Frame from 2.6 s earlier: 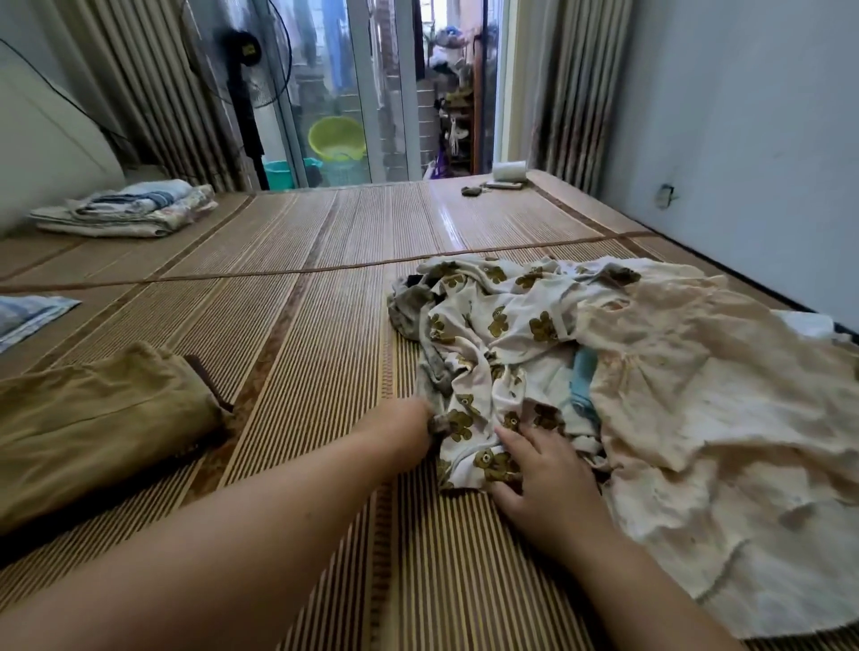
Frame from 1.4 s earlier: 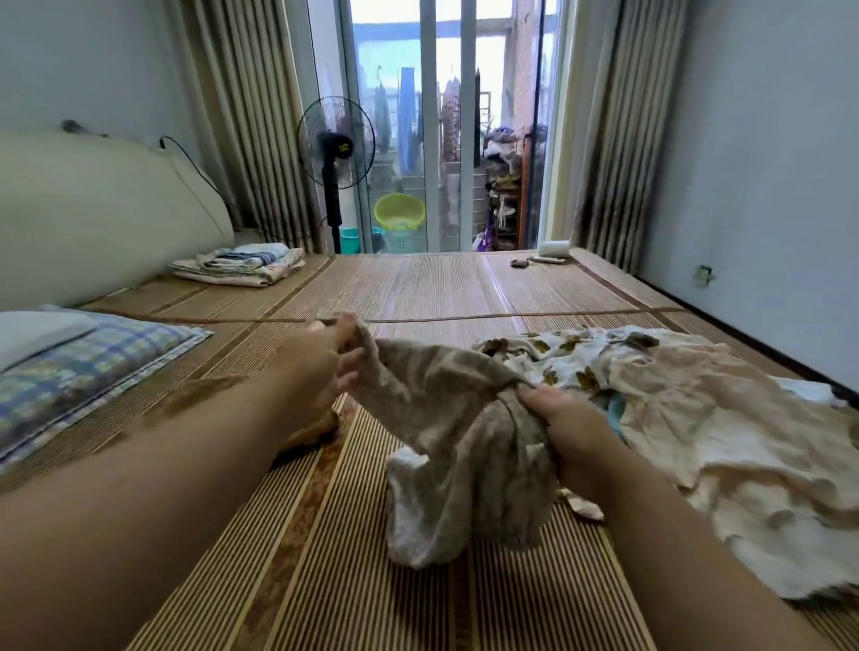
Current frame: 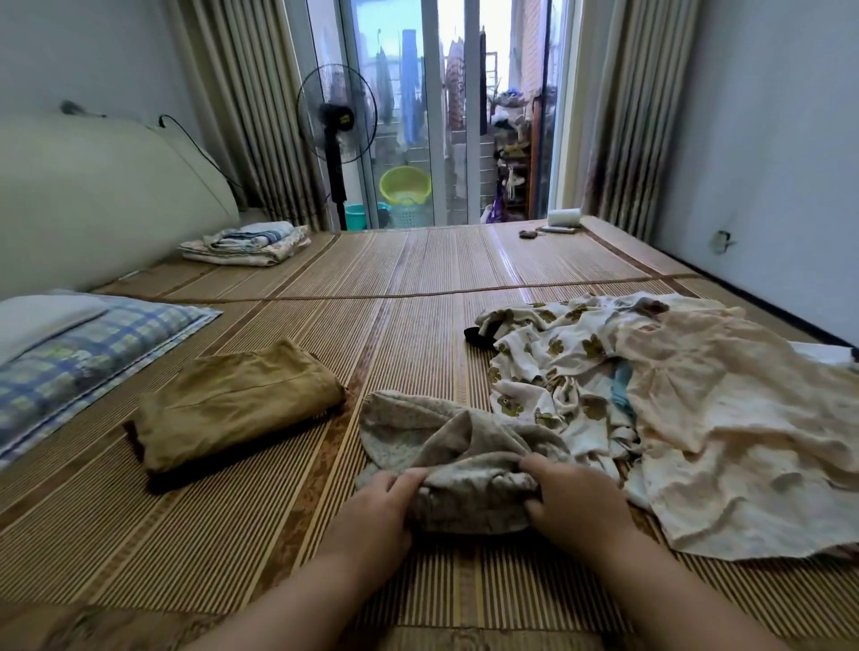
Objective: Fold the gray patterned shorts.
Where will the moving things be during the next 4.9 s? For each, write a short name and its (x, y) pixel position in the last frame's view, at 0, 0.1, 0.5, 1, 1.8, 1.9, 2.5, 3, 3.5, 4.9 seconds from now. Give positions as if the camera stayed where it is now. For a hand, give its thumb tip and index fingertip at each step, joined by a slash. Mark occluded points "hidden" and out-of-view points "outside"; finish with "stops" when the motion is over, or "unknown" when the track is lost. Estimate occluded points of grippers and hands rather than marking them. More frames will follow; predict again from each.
gray patterned shorts: (459, 463) (454, 463) (425, 410) (349, 309) (279, 274) (309, 273) (347, 260) (393, 276) (406, 375) (394, 463)
left hand: (412, 510)/(431, 456) (406, 496)/(427, 444) (354, 268)/(383, 223) outside outside (112, 20)/outside outside (288, 2)/(326, 31) (341, 191)/(341, 213) (358, 456)/(354, 455)
right hand: (521, 485)/(513, 464) (521, 484)/(509, 444) (539, 178)/(514, 165) outside outside outside outside outside (439, 176)/(439, 169) (434, 435)/(431, 443)

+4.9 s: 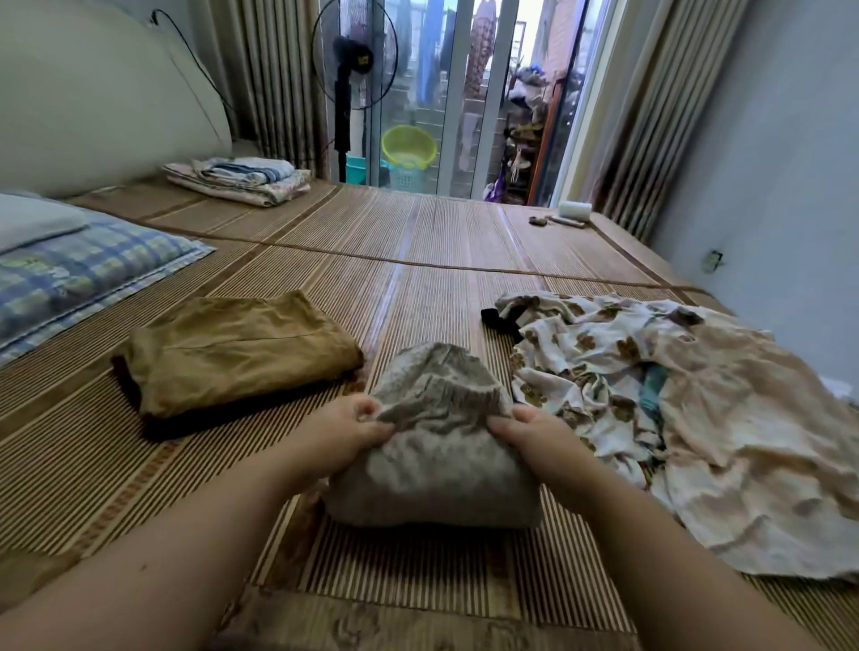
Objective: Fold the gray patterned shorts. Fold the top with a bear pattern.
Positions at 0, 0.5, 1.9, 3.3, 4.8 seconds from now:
gray patterned shorts: (436, 443) (439, 441) (428, 473) (271, 346) (238, 340)
left hand: (400, 432)/(391, 429) (405, 531)/(425, 451) (421, 462)/(419, 426) (212, 349)/(173, 306) (569, 469)/(565, 413)
right hand: (482, 420)/(475, 427) (452, 540)/(449, 450) (444, 449)/(465, 416) (289, 319)/(291, 276) (567, 476)/(576, 445)

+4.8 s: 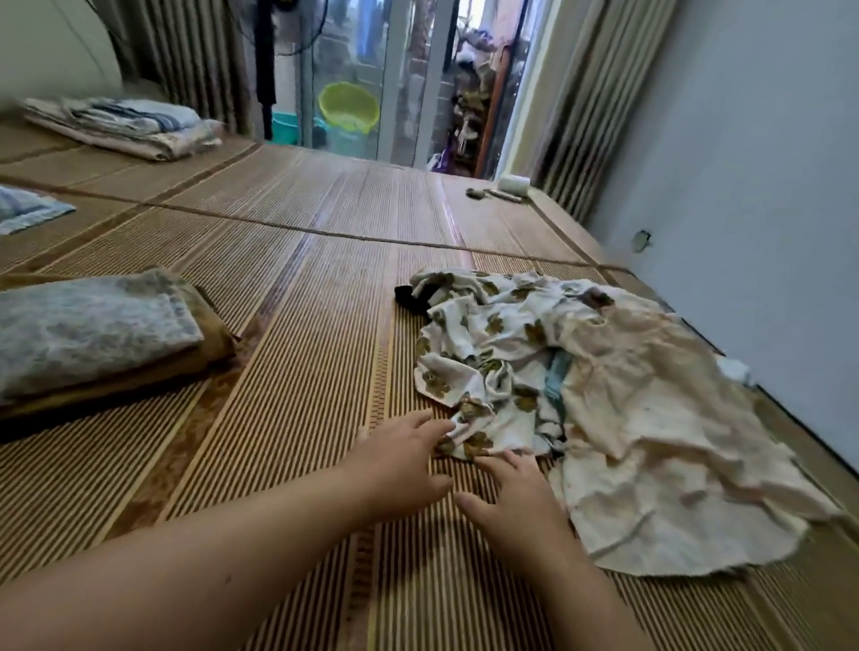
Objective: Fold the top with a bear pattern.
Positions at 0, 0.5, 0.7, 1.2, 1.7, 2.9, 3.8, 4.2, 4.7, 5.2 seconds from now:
white bear-pattern top: (494, 315) (494, 315) (502, 322) (497, 320) (301, 510) (458, 510) (390, 353) (337, 389) (305, 396) (320, 306)
white bear-pattern pants: (481, 403) (481, 403) (481, 403) (481, 403) (367, 413) (356, 467) (351, 580) outside stops
left hand: (456, 475)/(459, 410) (479, 343)/(466, 293) (478, 331)/(476, 281) (450, 306)/(446, 318) (246, 508)/(230, 536) (473, 452)/(478, 442) (120, 67)/(173, 100) (318, 162)/(369, 168) (359, 42)/(427, 52) outside
right hand: (453, 483)/(471, 444) (461, 448)/(472, 417) (454, 465)/(468, 438) (466, 441)/(481, 408) (423, 487)/(426, 423) (535, 411)/(513, 411) (571, 69)/(619, 70) (484, 97)/(449, 32) (311, 206)/(323, 216) outside

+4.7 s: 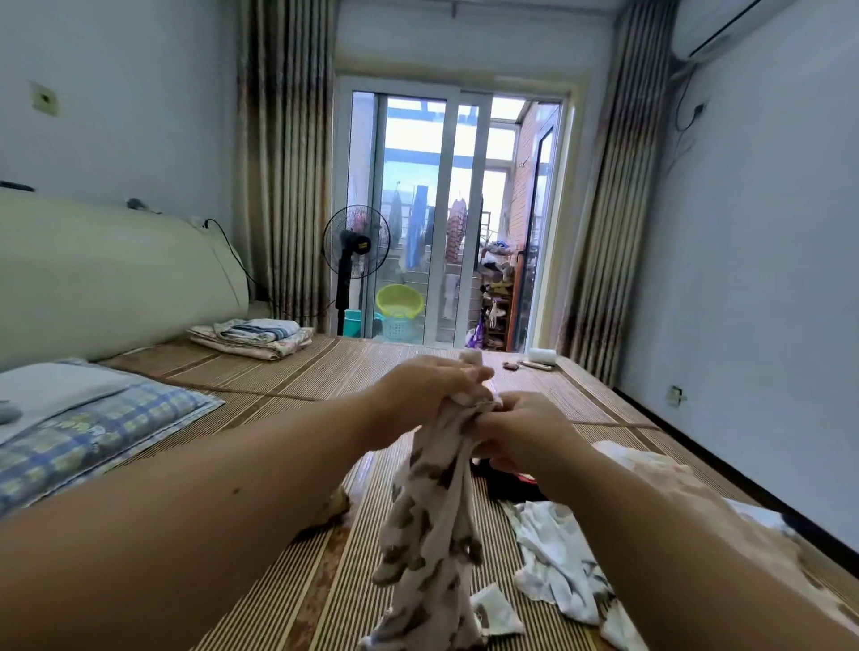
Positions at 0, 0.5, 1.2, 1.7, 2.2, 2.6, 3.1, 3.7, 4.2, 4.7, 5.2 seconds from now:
white bear-pattern top: (436, 517) (443, 466) (465, 483) (485, 526) (408, 563) (351, 567) (387, 584) (424, 567) (441, 565) (397, 517) (388, 574)
white bear-pattern pants: (494, 612) (494, 612) (494, 612) (494, 612) (494, 612) outside (560, 581) stops
left hand: (477, 380)/(496, 377) (378, 333)/(377, 339) (373, 327)/(368, 341) (365, 413)/(395, 428) (401, 392)/(421, 404) (354, 432)/(381, 436) (399, 446)/(414, 458) (394, 433)/(400, 404) (350, 397)/(350, 408) (314, 344)/(301, 357) (325, 422)/(309, 430)
right hand: (462, 427)/(466, 430) (576, 337)/(557, 336) (548, 320)/(555, 335) (542, 321)/(545, 337) (495, 480)/(489, 461) outside (531, 505)/(528, 480) (482, 465)/(474, 439) (499, 468)/(484, 439) (531, 425)/(533, 417) (479, 439)/(484, 444)

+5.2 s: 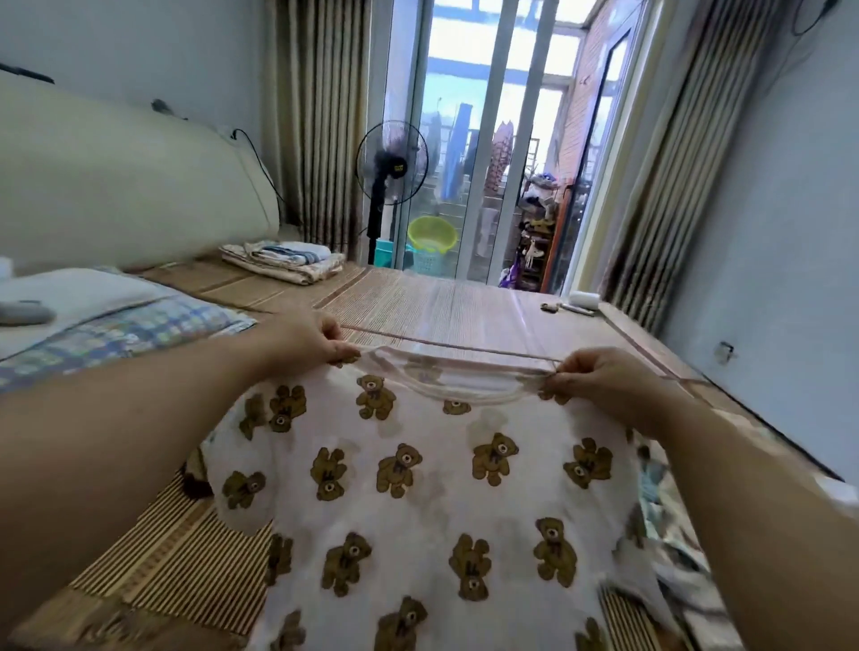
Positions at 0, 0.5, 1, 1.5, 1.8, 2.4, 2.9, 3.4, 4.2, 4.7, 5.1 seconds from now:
white bear-pattern top: (429, 517) (428, 539) (412, 562) (397, 568) (395, 569) (403, 577) (429, 528) (428, 547) (406, 539) (417, 551) (429, 549)
left hand: (363, 348)/(345, 354) (388, 452)/(375, 458) (291, 499)/(285, 495) (277, 483)/(268, 492) (277, 445)/(270, 463) (365, 488)/(347, 493) (392, 411)/(383, 404) (355, 491)/(369, 472) (392, 617)/(373, 598) (347, 601)/(381, 565) (341, 565)/(366, 561)
right hand: (541, 381)/(547, 387) (484, 468)/(500, 478) (544, 508)/(559, 511) (579, 546)/(580, 541) (572, 496)/(569, 504) (493, 511)/(514, 518) (511, 432)/(519, 429) (539, 517)/(533, 511) (477, 540)/(479, 499) (395, 641)/(403, 606) (423, 625)/(429, 636)

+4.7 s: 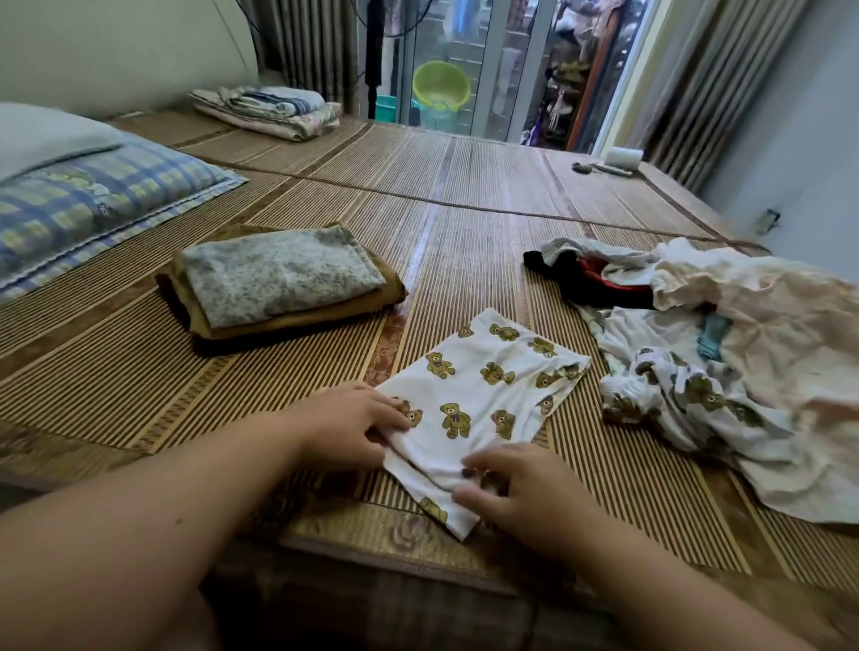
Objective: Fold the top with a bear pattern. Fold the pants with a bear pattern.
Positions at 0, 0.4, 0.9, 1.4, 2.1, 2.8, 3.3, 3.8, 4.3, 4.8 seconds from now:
white bear-pattern top: (470, 403) (474, 397) (483, 419) (466, 421) (467, 431) (439, 383) (302, 273) (303, 266) (291, 265) (291, 265)
white bear-pattern pants: (687, 400) (687, 400) (687, 400) (687, 400) (687, 400) (687, 400) (687, 400) (687, 400) (687, 400) (733, 398)
left hand: (386, 452)/(419, 419) (377, 419)/(402, 416) (429, 358)/(435, 342) (430, 390)/(405, 378) (401, 402)/(419, 371) (373, 363)/(390, 306) (261, 257)/(240, 219) (304, 269)/(271, 236) (619, 426)/(605, 351) (704, 431)/(707, 395)
right hand: (445, 488)/(448, 456) (471, 474)/(476, 483) (560, 377)/(560, 392) (499, 396)/(513, 394) (516, 391)/(508, 384) (483, 361)/(464, 330) (333, 231)/(322, 207) (304, 262)/(324, 228) (600, 428)/(619, 373) (718, 439)/(720, 394)

